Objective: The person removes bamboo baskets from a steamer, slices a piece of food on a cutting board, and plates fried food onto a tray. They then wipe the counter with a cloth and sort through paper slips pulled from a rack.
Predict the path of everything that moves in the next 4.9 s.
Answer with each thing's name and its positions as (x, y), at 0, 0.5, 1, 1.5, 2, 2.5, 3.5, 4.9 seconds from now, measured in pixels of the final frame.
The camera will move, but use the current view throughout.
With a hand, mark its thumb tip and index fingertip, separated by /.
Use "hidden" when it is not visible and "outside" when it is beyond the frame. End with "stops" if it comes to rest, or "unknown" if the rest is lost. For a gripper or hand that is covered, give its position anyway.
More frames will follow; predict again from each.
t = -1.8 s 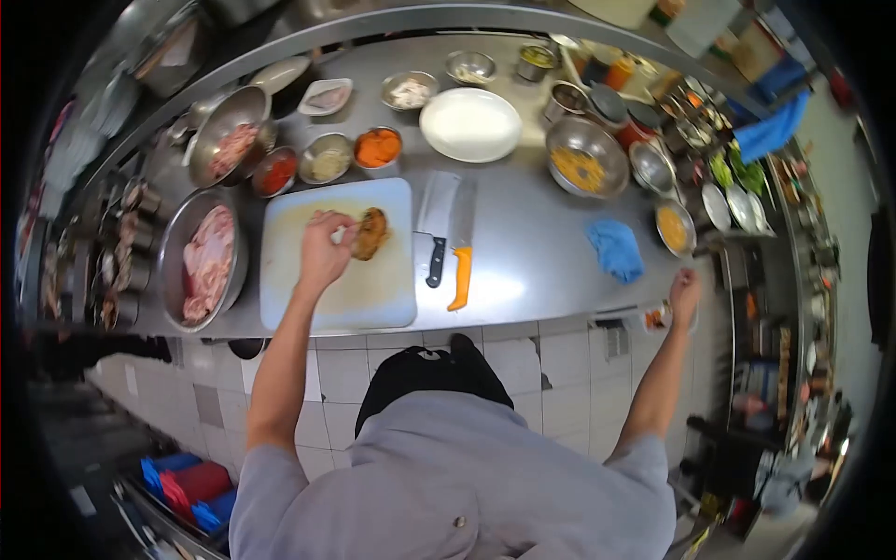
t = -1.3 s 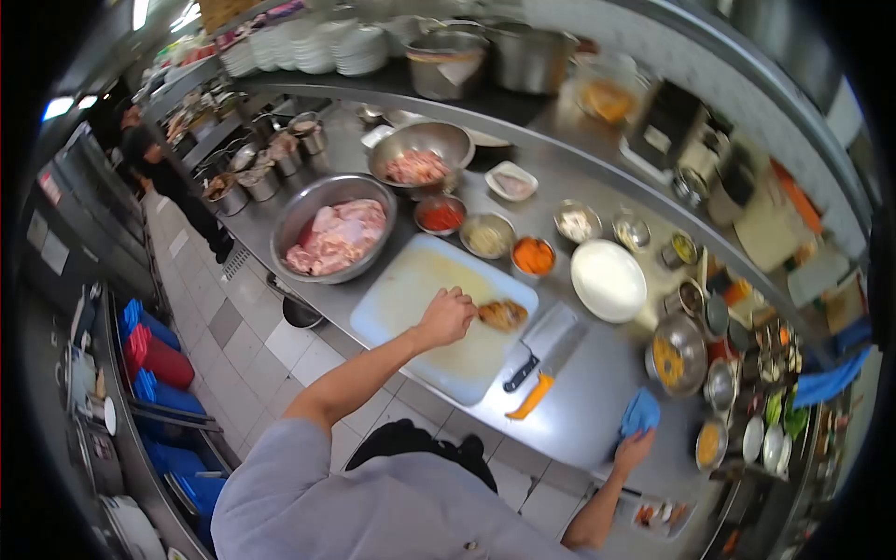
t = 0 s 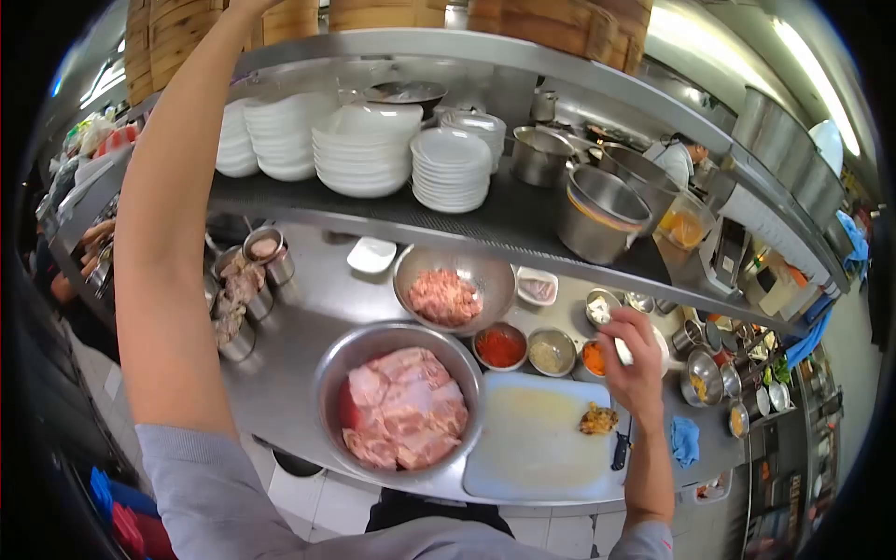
clear plastic food bag: (598, 419) (598, 419) (598, 419) (598, 419) (598, 419) (598, 418) (629, 436) (610, 433)
marinated meat pieces: (599, 419) (599, 419) (599, 419) (599, 419) (599, 419) (600, 419) (629, 437) (613, 433)
round bamboo steamer basket: hidden hidden hidden (356, 186) (653, 446) (666, 433) stops
small white dish: (452, 148) (464, 147) (475, 146) (606, 451) (705, 443) (672, 430) stops
orange-handled knife: (640, 437) (640, 437) (640, 437) (640, 437) (640, 437) (640, 437) (625, 440) (628, 480)

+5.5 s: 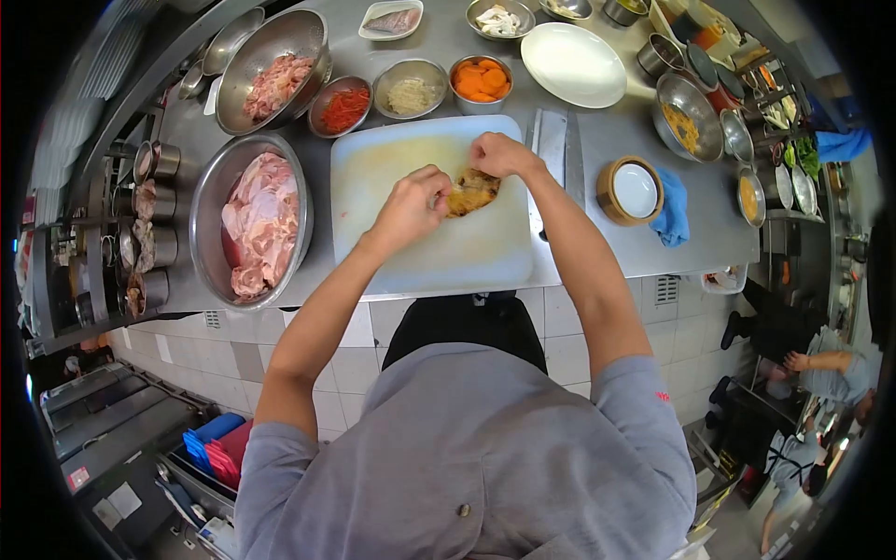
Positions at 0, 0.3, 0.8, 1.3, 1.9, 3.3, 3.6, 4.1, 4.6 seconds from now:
clear plastic food bag: (472, 192) (476, 194) (612, 202) (634, 192) (636, 193) (673, 180) (729, 201) (760, 267) hidden
marinated meat pieces: (473, 192) (477, 197) (608, 202) (631, 196) (633, 196) (634, 193) (634, 193) (634, 193) (634, 200)
left hand: (439, 199)/(442, 192) (431, 200)/(431, 191) (586, 185)/(586, 176) (652, 166)/(643, 157) (621, 188)/(619, 185) (588, 182)/(586, 170) (650, 253)/(656, 241) (686, 257)/(689, 249) (625, 244)/(621, 231)
right hand: (479, 159)/(479, 158) (504, 175)/(506, 175) (641, 198)/(643, 199) (665, 193)/(664, 191) (663, 216)/(663, 212) (693, 178)/(692, 181) (752, 208)/(748, 204) (782, 259)/(783, 256) (661, 202)/(651, 197)

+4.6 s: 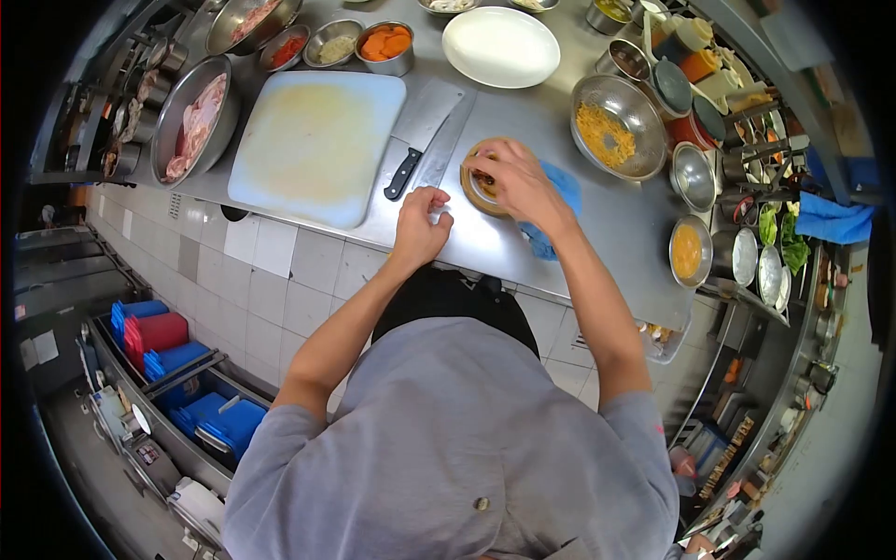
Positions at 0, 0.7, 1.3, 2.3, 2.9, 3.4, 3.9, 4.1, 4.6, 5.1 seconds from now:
marinated meat pieces: (484, 179) (495, 174) (504, 178) (501, 176) (501, 176) (496, 178) (500, 178) (500, 175) (413, 153) (291, 112)
round bamboo steamer basket: (487, 179) (487, 179) (487, 179) (487, 179) (487, 179) (497, 178) (500, 177) (500, 175) (415, 154) (295, 112)
small white dish: (484, 182) (484, 182) (484, 182) (484, 182) (484, 182) (496, 177) (500, 177) (500, 173) (415, 152) (296, 111)
blue cleaning cloth: (556, 203) (556, 203) (556, 203) (549, 202) (545, 223) (540, 232) stops
left hand: (446, 217)/(444, 202) (463, 174)/(461, 163) (480, 169)/(480, 160) (480, 211)/(491, 193) (497, 242)/(490, 238) (470, 198)/(466, 191) (481, 201)/(470, 195) (481, 194)/(467, 191) (376, 170)/(377, 169) (261, 131)/(267, 135)
right hand: (497, 180)/(483, 170) (531, 160)/(524, 147) (529, 200)/(533, 195) (559, 207)/(565, 199) (562, 210)/(570, 205) (530, 174)/(532, 166) (537, 162)/(539, 162) (535, 160)/(540, 169) (447, 107)/(462, 114) (332, 55)/(336, 50)

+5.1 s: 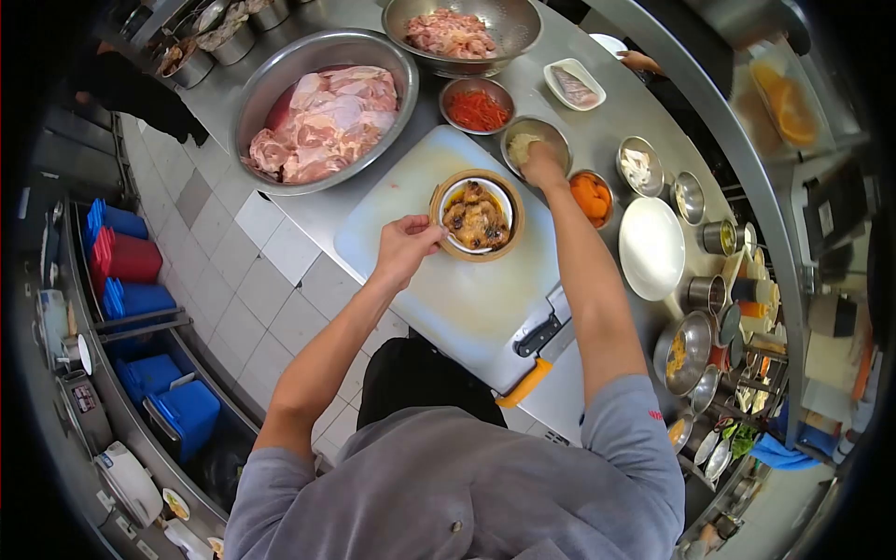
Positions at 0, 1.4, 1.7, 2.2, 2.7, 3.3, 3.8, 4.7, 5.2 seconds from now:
marinated meat pieces: (476, 217) (457, 175) (442, 183) (438, 179) (444, 177) (497, 214) (581, 346) (663, 494) (701, 507)
round bamboo steamer basket: (476, 216) (458, 174) (443, 183) (439, 180) (445, 177) (495, 211) (579, 342) (663, 491) (700, 506)
small white dish: (476, 214) (458, 173) (443, 182) (439, 178) (445, 176) (496, 210) (580, 341) (663, 490) (701, 505)
blue cleaning cloth: (603, 413) (603, 413) (603, 413) (603, 413) (603, 413) (603, 413) (603, 413) (630, 512) (592, 559)
left hand: (445, 229)/(436, 224) (424, 184)/(419, 186) (410, 193)/(405, 195) (406, 191)/(401, 194) (411, 189)/(407, 192) (461, 220)/(454, 217) (565, 367)/(553, 354) (666, 504)/(663, 498) (707, 513)/(704, 511)
right hand: (527, 161)/(530, 155) (484, 115)/(491, 114) (477, 110)/(483, 109) (476, 102)/(482, 99) (489, 90)/(490, 88) (522, 217)/(522, 206) (640, 394)/(647, 395) (625, 523)/(626, 518) outside/(595, 557)

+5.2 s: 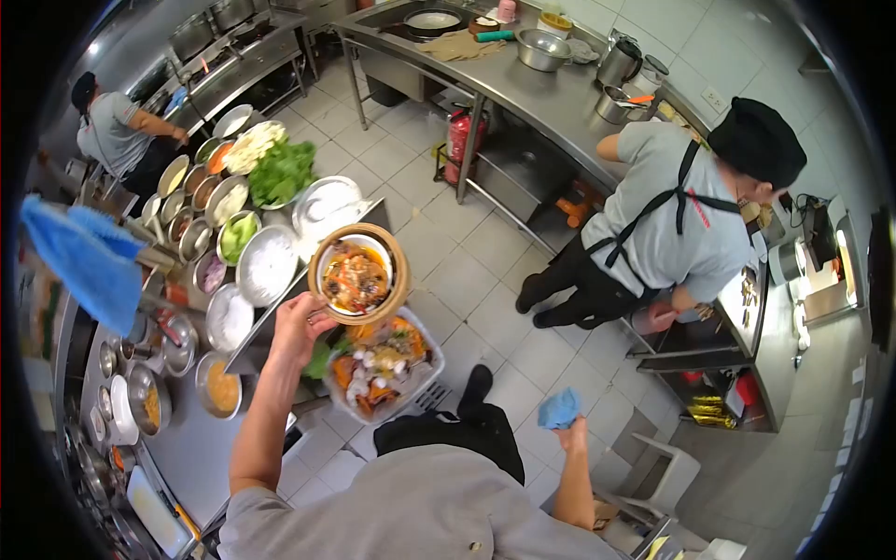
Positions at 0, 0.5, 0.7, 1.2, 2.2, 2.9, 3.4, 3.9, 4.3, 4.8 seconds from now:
marinated meat pieces: (356, 277) (414, 68) (376, 34) (331, 2) outside outside outside outside outside outside
round bamboo steamer basket: (358, 274) (418, 65) (378, 31) (332, 0) outside outside outside outside outside outside
small white dish: (354, 274) (415, 65) (376, 32) (331, 1) outside outside outside outside outside outside
blue cleaning cloth: (560, 409) (539, 119) (520, 61) (469, 13) outside outside outside outside stops
left hand: (317, 298)/(325, 298) (344, 150)/(352, 157) (328, 115)/(335, 122) (307, 60)/(310, 63) (265, 14)/(266, 17) outside/(273, 4) outside outside outside outside
right hand: (573, 407)/(564, 399) (561, 141)/(562, 136) (543, 92)/(545, 88) (492, 30)/(495, 34) outside outside outside outside outside outside

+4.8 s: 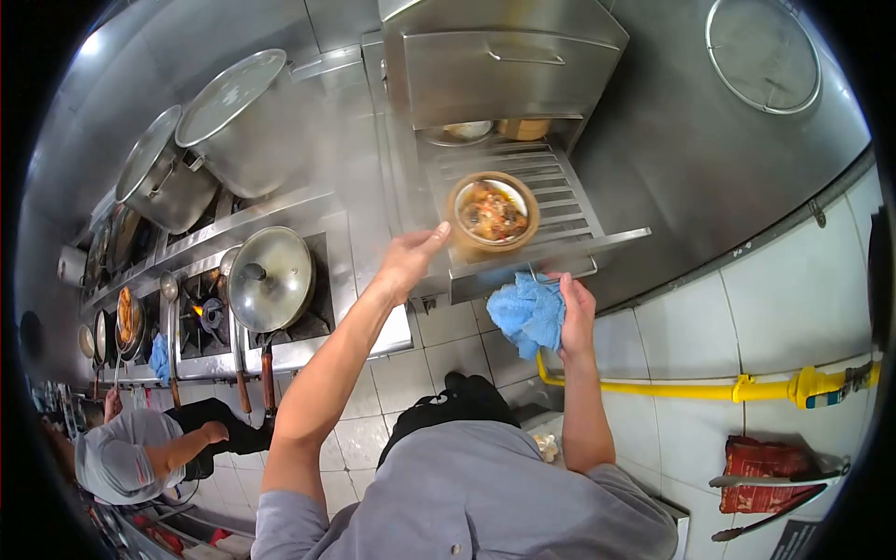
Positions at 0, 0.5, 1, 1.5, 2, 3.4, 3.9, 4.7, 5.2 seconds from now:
blue cleaning cloth: (528, 312) (520, 276) (507, 179) (297, 283) outside hidden hidden outside outside
steel steamer drawer: (552, 263) (534, 231) (503, 138) (299, 366) hidden hidden hidden hidden hidden
left hand: (444, 227)/(436, 236) (375, 354)/(373, 350) (341, 463)/(336, 460) (301, 530)/(298, 527) outside unknown
right hand: (567, 275)/(545, 278) (552, 237)/(533, 243) (510, 147)/(503, 154) (235, 347)/(235, 331) outside unknown

